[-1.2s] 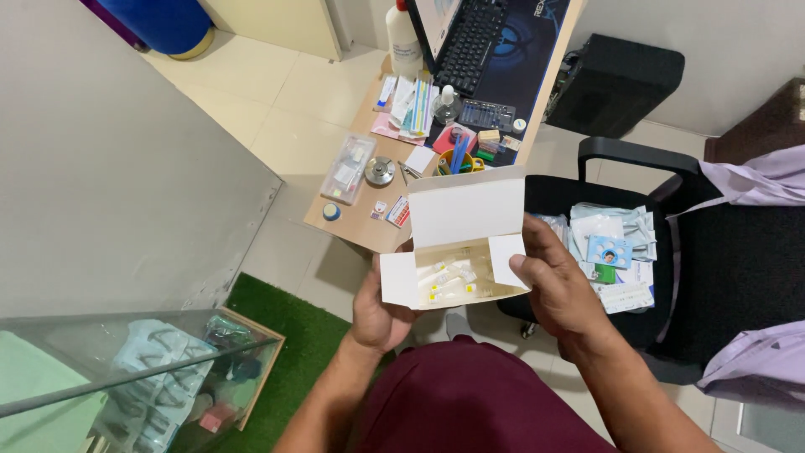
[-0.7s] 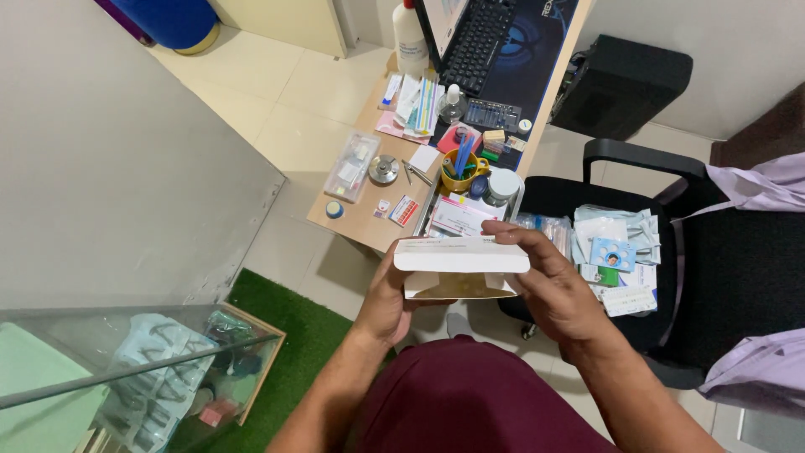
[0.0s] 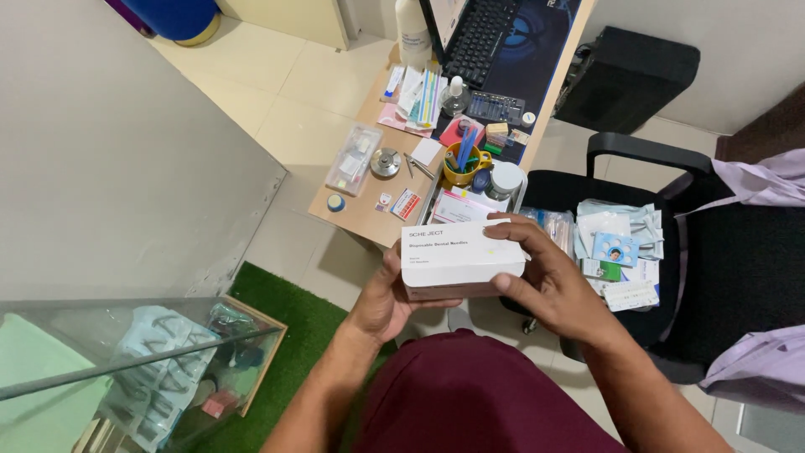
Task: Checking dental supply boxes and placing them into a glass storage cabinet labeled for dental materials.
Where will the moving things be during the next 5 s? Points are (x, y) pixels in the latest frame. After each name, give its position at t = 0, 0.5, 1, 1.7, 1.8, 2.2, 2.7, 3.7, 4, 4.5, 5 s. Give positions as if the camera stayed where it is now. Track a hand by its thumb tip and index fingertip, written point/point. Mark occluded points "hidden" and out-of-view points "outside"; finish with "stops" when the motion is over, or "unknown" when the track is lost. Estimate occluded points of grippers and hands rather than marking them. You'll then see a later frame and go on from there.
white dental needle box: (462, 259) (462, 258) (459, 258) (432, 261) (409, 267) (281, 402) outside outside outside outside outside
glass cabinet door with blue labels: (119, 409) (119, 409) (119, 409) (119, 409) (119, 409) (119, 409) (119, 409) (119, 409) (119, 409) outside outside
left hand: (385, 255)/(432, 231) (421, 268)/(427, 236) (401, 266)/(425, 235) (392, 287)/(399, 243) (371, 302)/(372, 253) outside/(234, 417) outside outside outside outside outside
right hand: (499, 272)/(490, 236) (495, 272)/(481, 244) (493, 277)/(479, 261) (478, 282)/(456, 265) (447, 295)/(431, 269) (327, 390)/(296, 374) outside outside outside unknown

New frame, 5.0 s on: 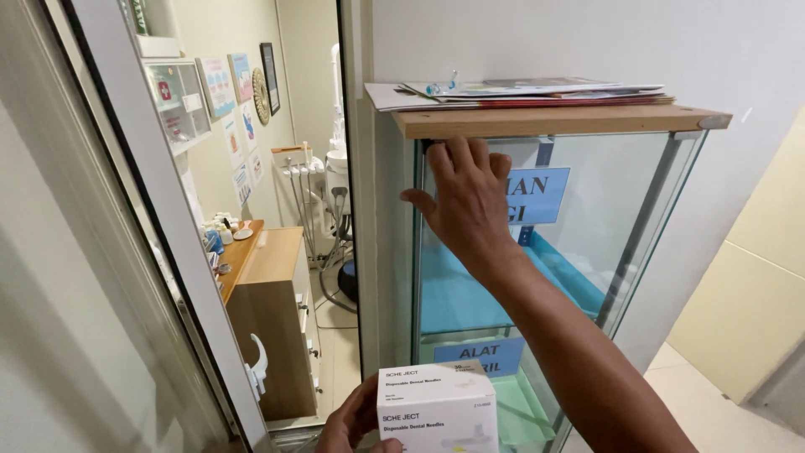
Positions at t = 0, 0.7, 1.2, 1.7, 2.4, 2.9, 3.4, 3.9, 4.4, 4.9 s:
white dental needle box: (436, 410) (425, 406) (491, 374) (542, 361) (499, 273) (458, 259) (453, 257) (469, 264) stops
glass cabinet door with blue labels: (522, 317) (608, 342) (741, 437) stops
left hand: (396, 436)/(385, 371) (375, 432)/(377, 366) (457, 407)/(443, 343) (511, 394)/(482, 333) (507, 335)/(466, 305) (544, 370)/(518, 334) (558, 367)/(535, 333) (578, 387)/(560, 352) outside outside
right hand: (408, 196)/(430, 161) (567, 285)/(594, 265) unknown

